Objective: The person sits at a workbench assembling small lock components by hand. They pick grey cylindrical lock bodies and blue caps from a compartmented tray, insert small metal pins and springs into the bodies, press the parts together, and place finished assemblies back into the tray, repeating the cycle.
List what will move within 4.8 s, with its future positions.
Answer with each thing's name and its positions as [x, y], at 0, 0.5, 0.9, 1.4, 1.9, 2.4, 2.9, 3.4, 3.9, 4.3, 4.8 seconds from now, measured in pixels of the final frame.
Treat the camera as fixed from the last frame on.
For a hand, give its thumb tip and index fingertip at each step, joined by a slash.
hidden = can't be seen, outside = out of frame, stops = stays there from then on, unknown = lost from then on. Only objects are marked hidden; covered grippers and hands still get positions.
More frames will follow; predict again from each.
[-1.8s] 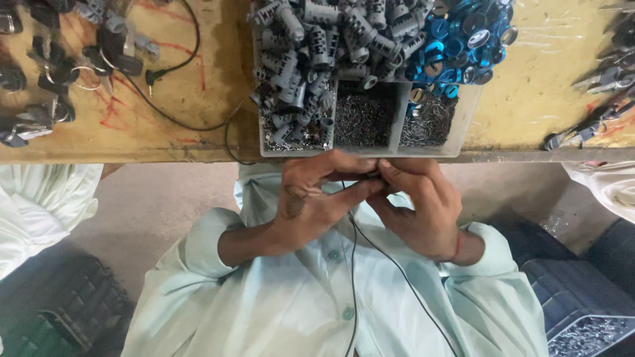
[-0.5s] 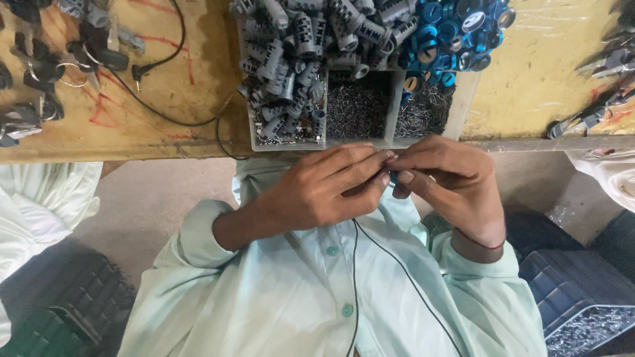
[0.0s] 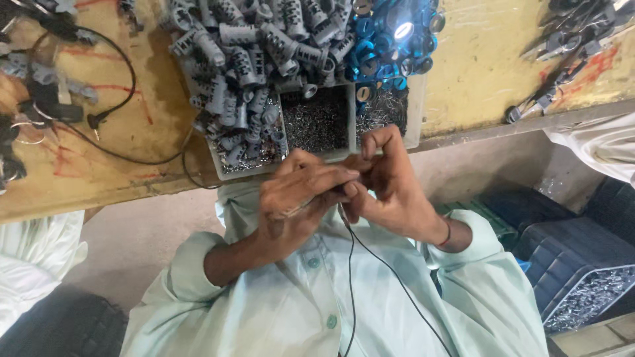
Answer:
grey cylindrical lock body: hidden [343, 201] [350, 191] [351, 190] [351, 189] [352, 188] [536, 97] [477, 49] stops
blue lock cap: [359, 193] [355, 203] [360, 189] [357, 189] [358, 190] [357, 187] [527, 101] [477, 61] stops
pair of black-headed keys on a ring: hidden hidden [587, 88] [366, 195] [375, 193] [374, 188] [508, 121] [475, 88] stops
left hand: [349, 201]/[351, 175] [351, 214]/[359, 190] [358, 199]/[364, 175] [337, 200]/[346, 180] [343, 195]/[356, 168] [351, 194]/[351, 167] [345, 216]/[326, 151] [253, 174]/[261, 153] [262, 168]/[256, 163] [266, 176]/[270, 150] [258, 170]/[259, 155]
right hand: [346, 187]/[367, 158] [593, 3]/outside [562, 73]/[555, 58] [368, 187]/[355, 149] [354, 209]/[378, 139] [378, 192]/[380, 172] [431, 152]/[426, 92] [336, 141]/[330, 129] [323, 146]/[324, 137] [343, 132]/[343, 120] [334, 132]/[338, 122]

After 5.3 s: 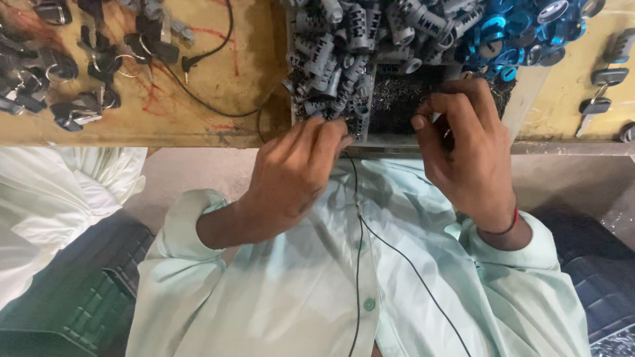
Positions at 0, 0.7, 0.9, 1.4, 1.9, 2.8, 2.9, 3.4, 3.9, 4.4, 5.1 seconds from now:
grey cylindrical lock body: hidden hidden hidden hidden hidden hidden hidden hidden hidden [414, 141] [418, 155]
small metal lock piece with spring: hidden [423, 160] [424, 170] [418, 169] [420, 167] [420, 167] [422, 169] [411, 180] [396, 176] [405, 171] [409, 157]
left hand: [344, 145]/[336, 135] [410, 168]/[424, 147] [409, 171]/[424, 156] [408, 168]/[409, 155] [413, 172]/[421, 162] [408, 167]/[412, 158] [409, 171]/[414, 162] [404, 183]/[410, 172] [387, 177]/[391, 173] [394, 171]/[399, 165] [405, 164]/[392, 161]
right hand: [419, 118]/[430, 110] [432, 159]/[421, 156] [434, 166]/[419, 163] [428, 156]/[442, 145] [473, 117]/[487, 116] [424, 176]/[437, 166] [429, 178]/[437, 168] [412, 187]/[428, 178] [424, 92]/[432, 84] [408, 156]/[419, 146] [432, 151]/[421, 139]

